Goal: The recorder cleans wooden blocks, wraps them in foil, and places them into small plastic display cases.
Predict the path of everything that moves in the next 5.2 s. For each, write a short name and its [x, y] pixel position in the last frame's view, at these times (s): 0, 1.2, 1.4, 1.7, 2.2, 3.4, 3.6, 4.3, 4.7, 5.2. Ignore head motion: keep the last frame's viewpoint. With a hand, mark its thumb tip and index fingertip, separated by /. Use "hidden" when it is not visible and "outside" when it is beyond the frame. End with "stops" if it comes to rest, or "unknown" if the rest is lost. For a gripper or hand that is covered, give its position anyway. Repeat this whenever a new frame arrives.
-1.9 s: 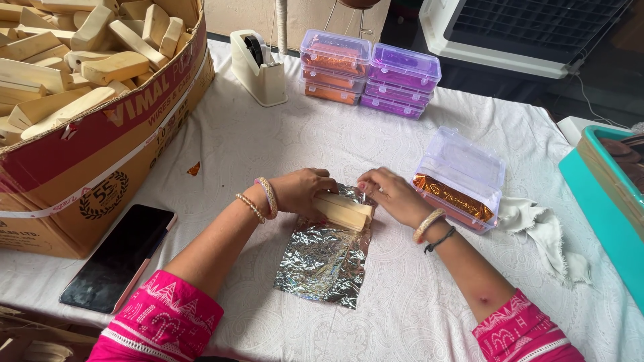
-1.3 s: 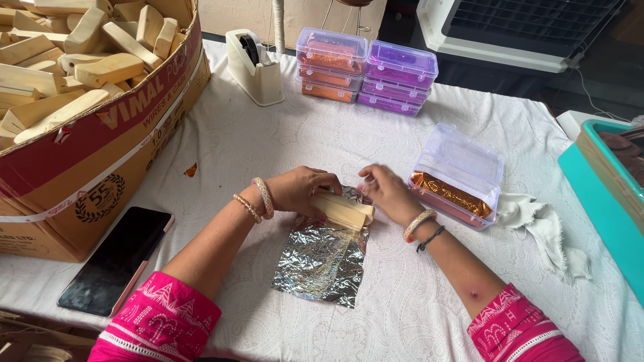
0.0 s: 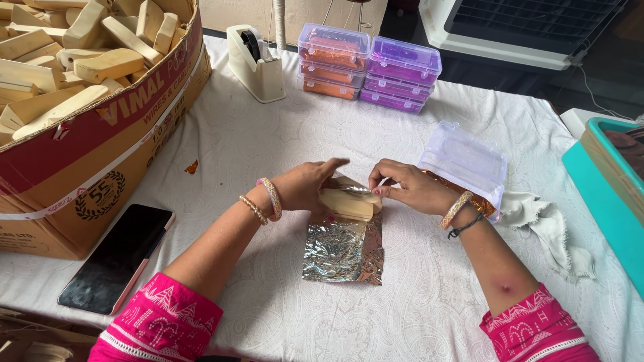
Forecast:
orange and silver foil wrapper: [344, 237] [341, 236] [340, 236] [344, 227] [345, 224] [348, 222] [348, 222] [352, 222] [352, 223] [353, 233]
left hand: [330, 221]/[350, 159] [326, 218]/[335, 191] [328, 214]/[337, 191] [331, 207]/[334, 189] [330, 205]/[333, 189] [337, 206]/[338, 190] [338, 201]/[343, 178] [341, 218]/[351, 189] [338, 222]/[352, 193] [332, 218]/[358, 186]
right hand: [373, 192]/[376, 187] [366, 228]/[373, 210] [365, 226]/[359, 202] [369, 218]/[369, 204] [368, 213]/[374, 206] [354, 210]/[358, 190] [355, 211]/[359, 188] [358, 219]/[363, 190] [362, 222]/[359, 194] [371, 229]/[357, 204]

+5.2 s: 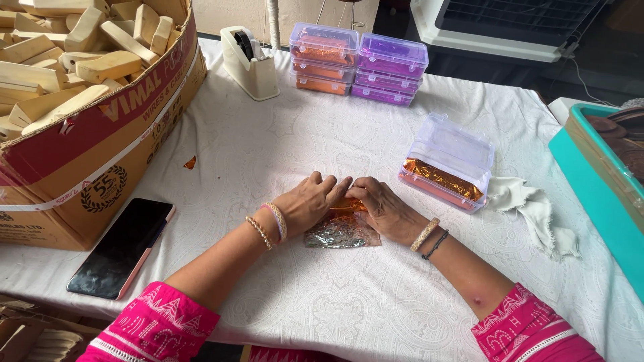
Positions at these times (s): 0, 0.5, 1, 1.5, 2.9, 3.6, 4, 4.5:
orange and silver foil wrapper: [344, 220] [347, 222] [350, 219] [351, 217] [353, 232] [365, 221] [357, 206] [450, 148]
left hand: [324, 208]/[348, 176] [340, 218]/[348, 183] [337, 226]/[346, 204] [334, 228]/[341, 208] [333, 249]/[347, 217] [332, 223]/[354, 211] [340, 223]/[351, 190] [429, 160]/[435, 135]
right hand: [363, 217]/[347, 193] [356, 216]/[348, 198] [353, 225]/[353, 195] [351, 229]/[355, 200] [352, 251]/[349, 213] [359, 240]/[350, 211] [369, 228]/[359, 193] [457, 170]/[462, 145]

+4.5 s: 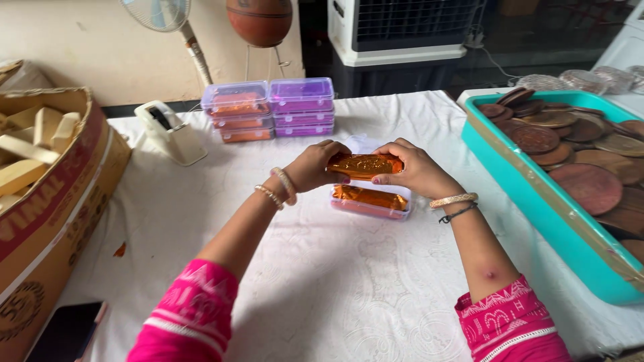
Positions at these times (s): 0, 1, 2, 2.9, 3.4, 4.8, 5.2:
orange and silver foil wrapper: [364, 165] [374, 186] stops
left hand: [348, 181]/[349, 156] [361, 189]/[360, 171] [366, 182]/[365, 177] [353, 174]/[356, 167] [355, 172]/[358, 169] [348, 179]/[346, 175] [349, 174]/[345, 161]
right hand: [371, 185]/[372, 160] [390, 192]/[389, 178] [399, 184]/[398, 181] [412, 186]/[415, 181] [413, 176]/[409, 163] [398, 185]/[405, 183] [400, 204]/[406, 196]

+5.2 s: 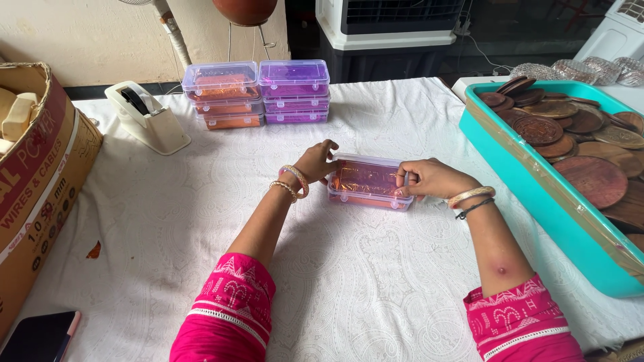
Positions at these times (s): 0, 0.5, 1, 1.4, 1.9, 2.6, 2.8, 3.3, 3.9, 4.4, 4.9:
clear lilac plastic case: [370, 182] [368, 181] [367, 180] [367, 180] [375, 175] [305, 71] [300, 59] [302, 67] stops
white cleaning rag: hidden [471, 191] [471, 191] [471, 191] [471, 191] [471, 191] [471, 191] [471, 191] [471, 191] [471, 191] [452, 195]
left hand: [342, 165]/[337, 150] [345, 158]/[339, 155] [342, 157]/[340, 156] [341, 157]/[340, 153] [339, 153]/[343, 148] [268, 52]/[257, 62] [265, 43]/[256, 54] [272, 56]/[258, 52] [272, 54]/[258, 48] [260, 64]/[251, 60] [334, 251]/[327, 210]
right hand: [397, 196]/[403, 189] [391, 214]/[402, 192] [392, 211]/[398, 191] [393, 209]/[398, 191] [392, 171]/[406, 184] [399, 158]/[400, 173] [395, 162]/[399, 172] [392, 167]/[399, 175] [390, 168]/[397, 176] [388, 169]/[396, 173] [403, 174]/[411, 174]

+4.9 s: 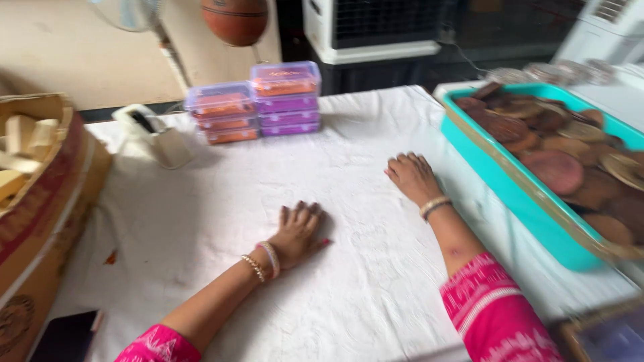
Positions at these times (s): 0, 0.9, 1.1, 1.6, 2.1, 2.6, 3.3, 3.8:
white cleaning rag: [430, 187] [412, 191] [411, 188] [410, 183] [407, 189] [408, 190] [368, 202] [336, 238]
pale wooden block: hidden outside outside outside outside [48, 180] [167, 152] [318, 224]
left hand: [327, 243]/[320, 208] [138, 132]/[128, 132] outside outside outside [24, 200]/outside [188, 158]/[184, 143] [314, 227]/[308, 194]
right hand: [386, 171]/[393, 171] [415, 196]/[423, 182] [413, 192]/[425, 183] [412, 186]/[424, 180] [409, 191]/[420, 186] [409, 193]/[419, 185] [358, 155]/[355, 159] [320, 192]/[320, 220]

